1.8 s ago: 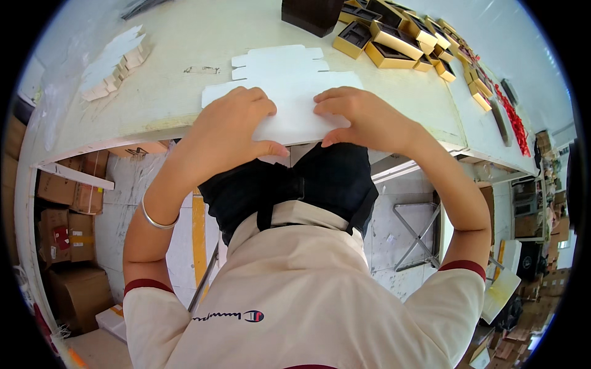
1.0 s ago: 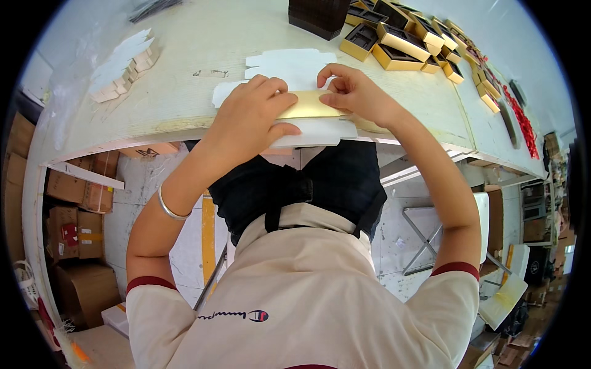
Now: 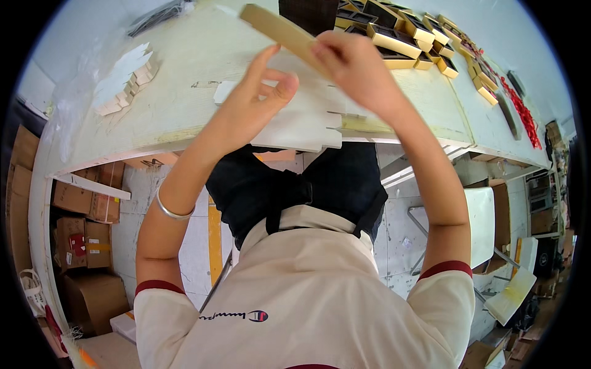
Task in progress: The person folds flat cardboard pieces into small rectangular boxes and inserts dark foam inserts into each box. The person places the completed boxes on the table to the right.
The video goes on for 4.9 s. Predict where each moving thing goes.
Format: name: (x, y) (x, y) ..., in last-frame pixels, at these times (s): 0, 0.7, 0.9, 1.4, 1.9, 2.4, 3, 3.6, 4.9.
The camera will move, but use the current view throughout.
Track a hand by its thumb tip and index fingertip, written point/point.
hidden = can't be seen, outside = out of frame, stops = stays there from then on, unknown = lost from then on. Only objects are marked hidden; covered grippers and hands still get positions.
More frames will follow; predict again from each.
gold and white cardboard box blank: (300, 78) (300, 108) (302, 105) (294, 99) (300, 98) (286, 102) (293, 112) (291, 100) (296, 99)
left hand: (293, 72)/(283, 65) (295, 96)/(289, 76) (291, 139)/(294, 110) (292, 134)/(292, 121) (289, 97)/(281, 94) (270, 98)/(275, 84) (275, 165)/(290, 133) (298, 138)/(292, 110) (294, 91)/(300, 100)
right hand: (310, 63)/(314, 63) (317, 131)/(324, 125) (308, 126)/(312, 115) (311, 106)/(314, 102) (312, 104)/(315, 103) (293, 140)/(294, 119) (321, 150)/(322, 139) (304, 132)/(299, 115) (305, 128)/(308, 95)

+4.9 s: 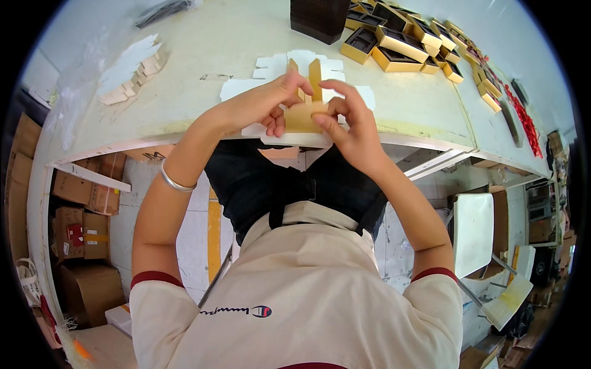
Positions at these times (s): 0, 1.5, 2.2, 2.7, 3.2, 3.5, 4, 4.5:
gold and white cardboard box blank: (306, 95) (300, 115) (293, 103) (294, 102) (293, 97) (294, 97) (293, 93) (317, 97)
left hand: (304, 87)/(309, 97) (270, 146)/(281, 122) (306, 144)/(300, 135) (306, 134)/(304, 123) (304, 124)/(298, 106) (310, 135)/(297, 132) (305, 138)/(282, 116) (295, 120)/(293, 80)
right hand: (313, 124)/(318, 91) (344, 125)/(320, 113) (318, 142)/(316, 127) (321, 147)/(321, 135) (311, 136)/(310, 119) (315, 137)/(310, 126) (302, 136)/(292, 123) (328, 1)/outside

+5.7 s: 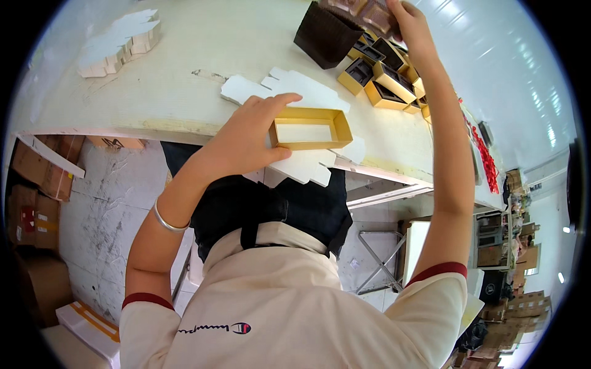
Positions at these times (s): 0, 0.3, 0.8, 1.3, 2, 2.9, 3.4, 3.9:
gold and white cardboard box blank: (310, 130) (310, 126) (312, 131) (307, 126) (302, 130) (402, 129) (397, 124) (398, 120)
dark brown two-pocket insert: (362, 11) (358, 120) (315, 117) (309, 123) (303, 126) (407, 126) (402, 120) (401, 115)
left hand: (285, 153)/(300, 100) (290, 147)/(310, 93) (279, 143)/(299, 99) (318, 160)/(319, 107) (314, 149)/(311, 107) (277, 173)/(278, 122) (271, 166)/(282, 123) (275, 166)/(279, 127)
right hand: outside/(381, 11) (360, 96)/(373, 112) (338, 93)/(331, 85) (336, 142)/(331, 125) (298, 166)/(318, 121) (407, 144)/(415, 124) (406, 140)/(409, 133) (412, 135)/(414, 131)

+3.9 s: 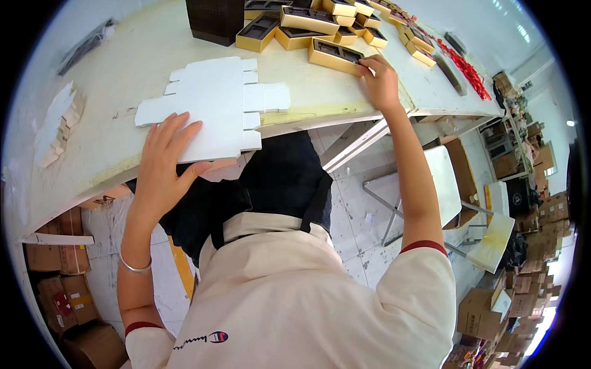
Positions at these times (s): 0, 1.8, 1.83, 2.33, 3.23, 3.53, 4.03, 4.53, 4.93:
gold and white cardboard box blank: (336, 58) (151, 169) (151, 170) (176, 183) (147, 145) (160, 120) (329, 66) (329, 56) (340, 50)
dark brown two-pocket insert: (338, 52) (159, 158) (159, 158) (189, 176) (147, 139) (161, 112) (331, 61) (331, 49) (342, 44)
left hand: (207, 164)/(195, 125) (119, 123)/(174, 98) (120, 123)/(175, 99) (144, 124)/(195, 87) (116, 103)/(181, 82) (106, 107)/(167, 68) (167, 111)/(158, 88) (200, 142)/(191, 108) (208, 164)/(198, 132)
right hand: (359, 67)/(360, 62) (231, 206)/(210, 200) (230, 207)/(209, 204) (245, 226)/(212, 243) (194, 212)/(178, 187) (201, 189)/(204, 87) (340, 88)/(349, 53) (351, 60)/(350, 47) (357, 60)/(356, 52)

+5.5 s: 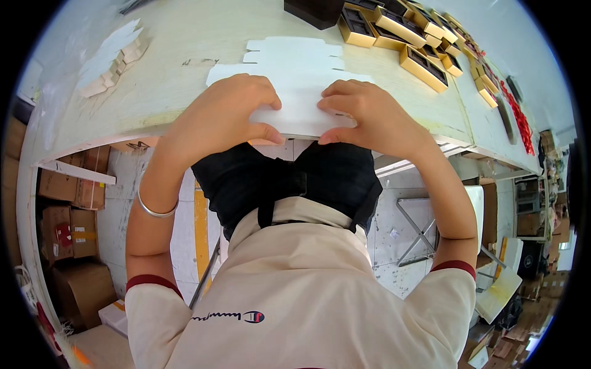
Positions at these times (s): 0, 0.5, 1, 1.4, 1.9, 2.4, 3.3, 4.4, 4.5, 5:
gold and white cardboard box blank: (295, 89) (298, 83) (292, 87) (287, 79) (303, 65) (291, 94) (286, 91) (279, 80) (284, 86) (293, 87)
left hand: (271, 131)/(270, 106) (282, 102)/(276, 95) (276, 119)/(275, 113) (275, 90)/(267, 88) (289, 78)/(273, 60) (271, 72)/(270, 78) (287, 146)/(287, 122) (264, 43)/(262, 34) (267, 62)/(264, 58) (273, 86)/(294, 65)
right hand: (327, 134)/(327, 109) (323, 98)/(322, 91) (316, 116)/(309, 109) (305, 92)/(305, 87) (336, 85)/(339, 79) (331, 162)/(324, 113) (309, 104)/(310, 97) (315, 95)/(316, 88) (313, 98)/(309, 91) (328, 89)/(312, 83)

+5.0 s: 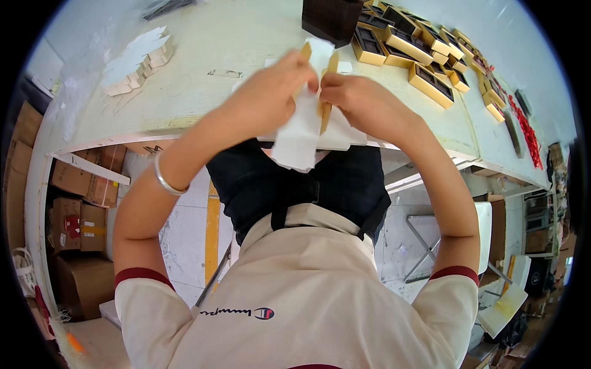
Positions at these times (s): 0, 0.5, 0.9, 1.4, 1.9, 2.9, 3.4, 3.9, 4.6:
left hand: (292, 100)/(311, 81) (297, 138)/(298, 121) (315, 127)/(305, 118) (315, 122)/(301, 120) (314, 105)/(310, 91) (297, 122)/(296, 112) (288, 119)/(291, 113) (295, 133)/(293, 121) (314, 128)/(305, 121)
right hand: (341, 104)/(327, 99) (325, 130)/(333, 121) (319, 126)/(313, 103) (324, 150)/(325, 125) (321, 113)/(324, 105) (329, 121)/(320, 108) (337, 126)/(328, 114) (330, 130)/(334, 122) (348, 161)/(326, 124)

